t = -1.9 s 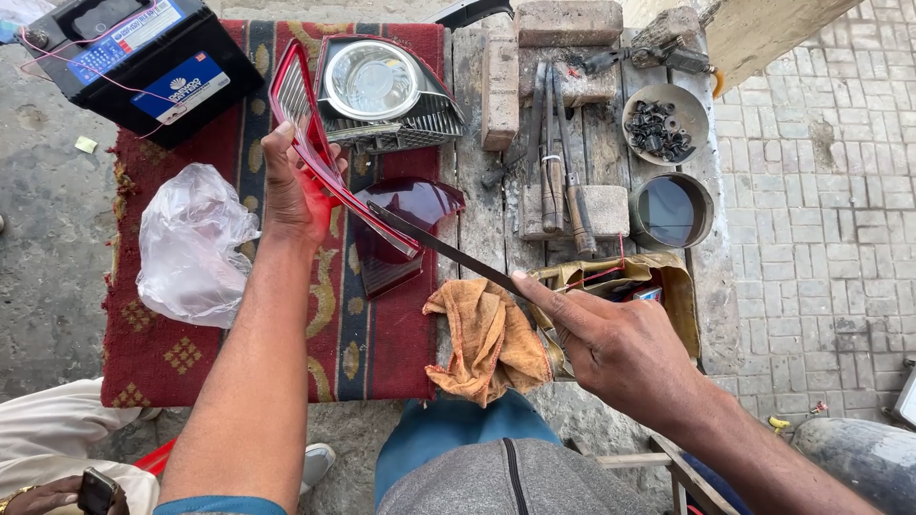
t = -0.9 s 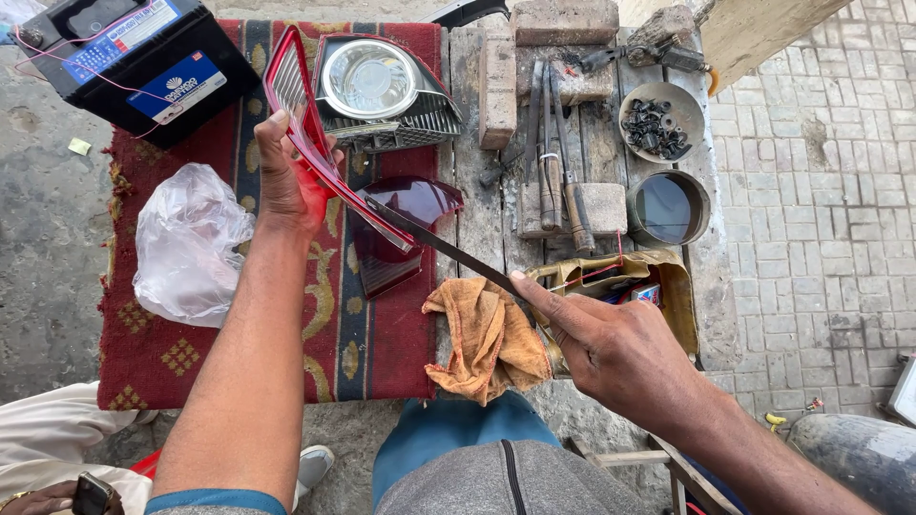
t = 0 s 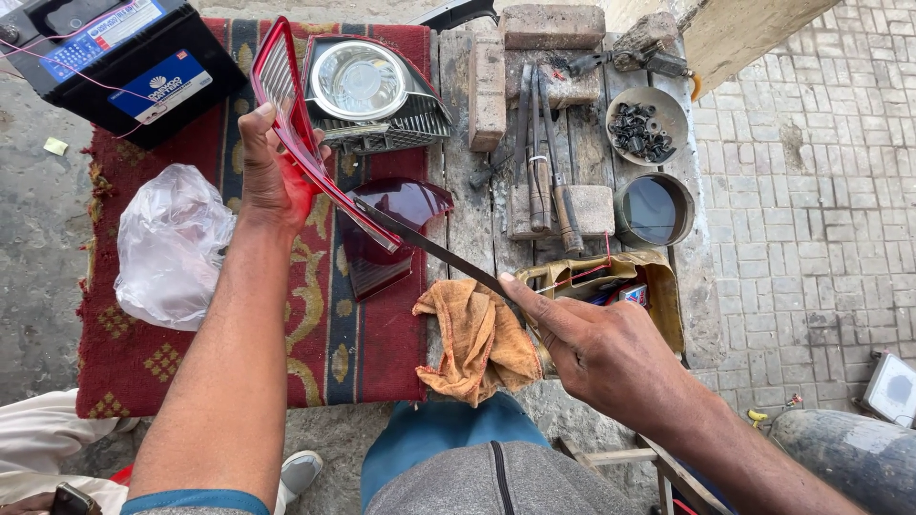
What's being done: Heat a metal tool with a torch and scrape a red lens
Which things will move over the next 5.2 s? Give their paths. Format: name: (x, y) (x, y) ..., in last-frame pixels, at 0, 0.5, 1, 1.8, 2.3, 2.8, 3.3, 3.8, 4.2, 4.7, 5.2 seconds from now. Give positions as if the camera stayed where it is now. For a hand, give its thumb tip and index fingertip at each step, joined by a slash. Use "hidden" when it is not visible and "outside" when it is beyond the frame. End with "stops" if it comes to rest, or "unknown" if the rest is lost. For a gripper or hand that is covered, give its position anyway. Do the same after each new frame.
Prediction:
flat metal blade: (438, 250) (442, 255) (445, 255) (446, 258) (451, 260) (454, 261) (459, 261) (469, 265) (463, 262) (468, 261) (470, 262)
right hand: (547, 328)/(510, 278) (559, 336)/(517, 283) (560, 334)/(520, 283) (560, 330)/(521, 288) (568, 335)/(526, 288) (566, 334)/(530, 289) (579, 337)/(535, 290) (583, 332)/(550, 289) (583, 337)/(536, 293) (578, 334)/(542, 294) (580, 331)/(543, 295)

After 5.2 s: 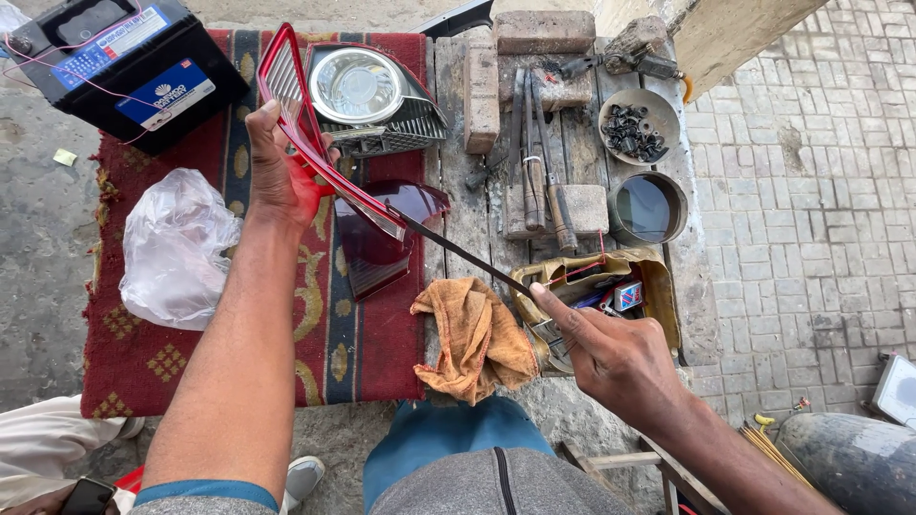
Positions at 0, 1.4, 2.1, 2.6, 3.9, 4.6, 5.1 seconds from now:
red tail light lens: (308, 149) (322, 153) (321, 144) (331, 143) (362, 160) (386, 183) (388, 190)
flat metal blade: (468, 257) (469, 261) (480, 260) (583, 169) (564, 145) stops
left hand: (267, 109)/(303, 100) (274, 115)/(315, 113) (273, 104)/(322, 90) (275, 99)/(324, 92) (331, 117)/(366, 114) (372, 147)/(379, 124) (379, 152)/(383, 121)
right hand: (578, 327)/(541, 291) (564, 322)/(546, 294) (573, 329)/(554, 300) (606, 227)/(595, 198) (426, 256)/(421, 250) (423, 266)/(419, 247) (425, 274)/(416, 255)

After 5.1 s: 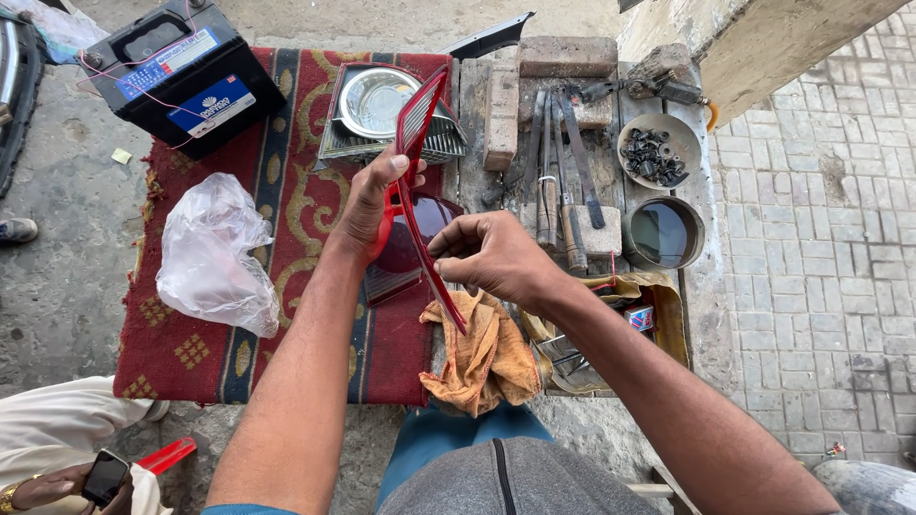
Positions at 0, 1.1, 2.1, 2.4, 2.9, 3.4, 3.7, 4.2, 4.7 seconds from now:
red tail light lens: (409, 192) (411, 194) (417, 198) (423, 202) (430, 199) (433, 208) (424, 212) (432, 212) (421, 213)
left hand: (403, 157)/(409, 129) (409, 155)/(412, 125) (417, 159)/(417, 131) (427, 165)/(418, 130) (422, 159)/(430, 138) (432, 170)/(432, 138) (422, 169)/(422, 134) (427, 183)/(414, 158) (406, 179)/(410, 177)
right hand: (436, 269)/(430, 252) (438, 280)/(441, 274) (447, 248)/(434, 236) (450, 251)/(453, 255) (452, 243)/(446, 251) (460, 252)/(468, 254) (493, 247)/(488, 257) (471, 266)/(470, 255) (484, 282)/(485, 275)

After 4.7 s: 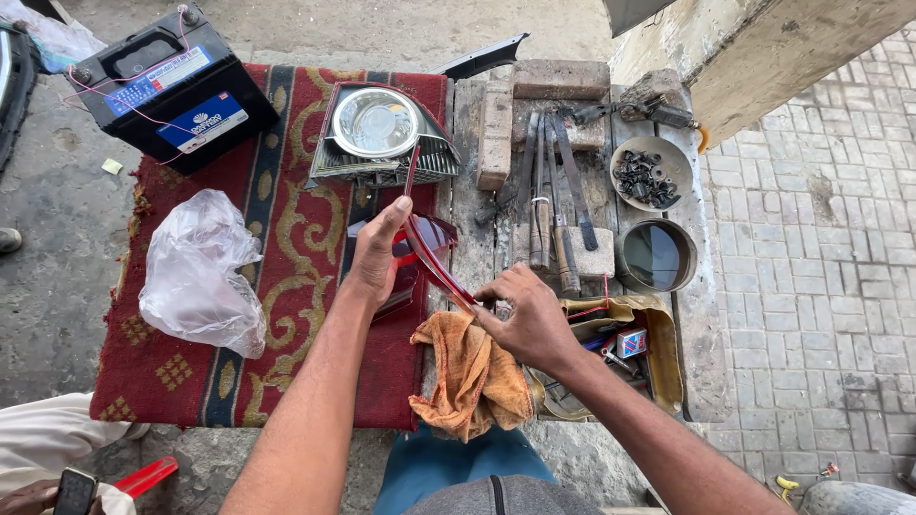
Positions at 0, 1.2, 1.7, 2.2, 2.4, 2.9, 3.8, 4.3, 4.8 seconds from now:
red tail light lens: (417, 237) (420, 257) (406, 252) (412, 251) (411, 249) stops
left hand: (402, 205)/(406, 201) (409, 234)/(412, 219) (401, 234)/(401, 212) (405, 231)/(410, 213) (403, 233)/(409, 216) (403, 226)/(410, 211) stops
right hand: (479, 310)/(479, 303) (560, 227)/(565, 227) (589, 220)/(599, 200) (584, 216)/(590, 199) (577, 220)/(582, 207) stops

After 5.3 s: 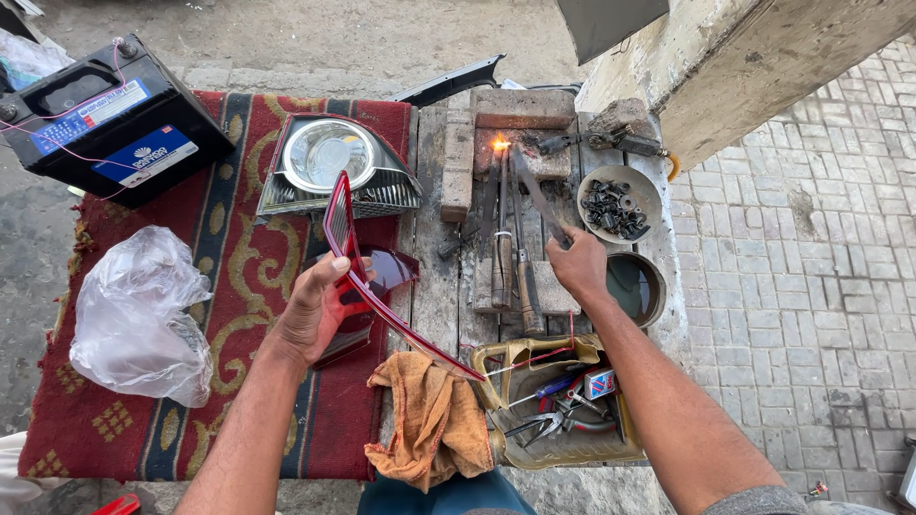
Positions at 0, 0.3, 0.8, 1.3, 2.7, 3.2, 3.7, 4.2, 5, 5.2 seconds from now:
red tail light lens: (356, 280) (356, 281) (355, 281) (356, 280) (338, 258) (336, 260) (343, 250) (338, 250) (346, 253) (346, 253)
flat metal blade: (541, 200) (536, 204) (540, 202) (534, 200) (390, 303) (385, 307) (380, 303) stops
left hand: (345, 262)/(359, 244) (346, 262)/(361, 243) (344, 262)/(359, 245) (345, 260)/(358, 242) (314, 242)/(340, 227) (316, 245)/(340, 231) (327, 234)/(343, 214) (324, 230)/(340, 220) (331, 234)/(347, 226) (332, 235)/(349, 226)
right hand: (545, 244)/(553, 232) (541, 248)/(548, 236) (542, 244)/(551, 234) (538, 248)/(545, 236) (487, 406)/(440, 338) (474, 406)/(436, 340) (464, 387)/(426, 331) (459, 395)/(417, 336) (463, 396)/(425, 340) (462, 398)/(424, 340)

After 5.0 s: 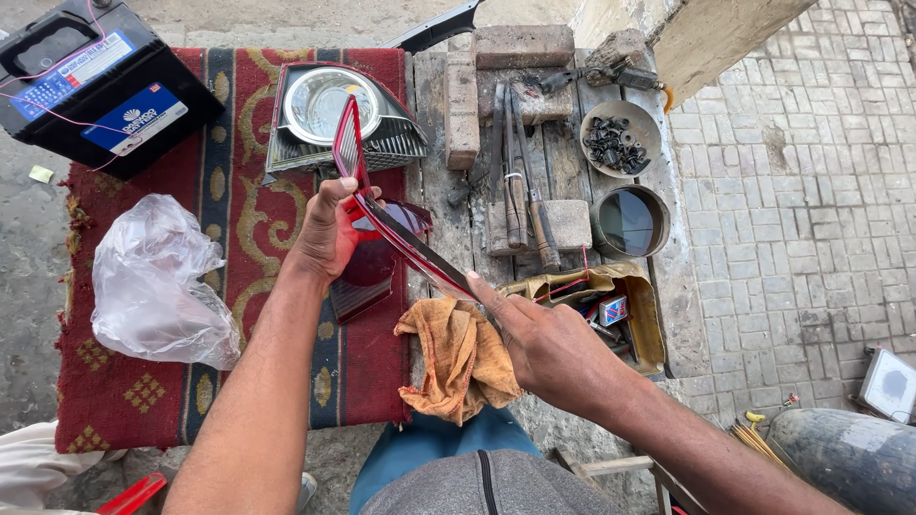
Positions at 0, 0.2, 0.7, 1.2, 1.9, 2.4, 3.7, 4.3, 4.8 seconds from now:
red tail light lens: (368, 203) (368, 202) (370, 201) (368, 199) (373, 197) (370, 194) (380, 235) (379, 226) (379, 222)
flat metal blade: (421, 248) (420, 246) (426, 246) (428, 247) (434, 252) (472, 237) (543, 142) stops
left hand: (354, 182)/(365, 176) (355, 183)/(367, 176) (351, 180)/(367, 174) (350, 179)/(364, 172) (352, 176)/(366, 168) (349, 171)/(365, 160) (357, 211)/(377, 194) (355, 203)/(375, 186) (357, 199)/(377, 184)
right hand: (513, 323)/(470, 275) (513, 325)/(469, 275) (510, 342)/(479, 273) (515, 347)/(482, 276) (530, 344)/(490, 279) (544, 322)/(525, 265) (557, 197)/(560, 166) stops

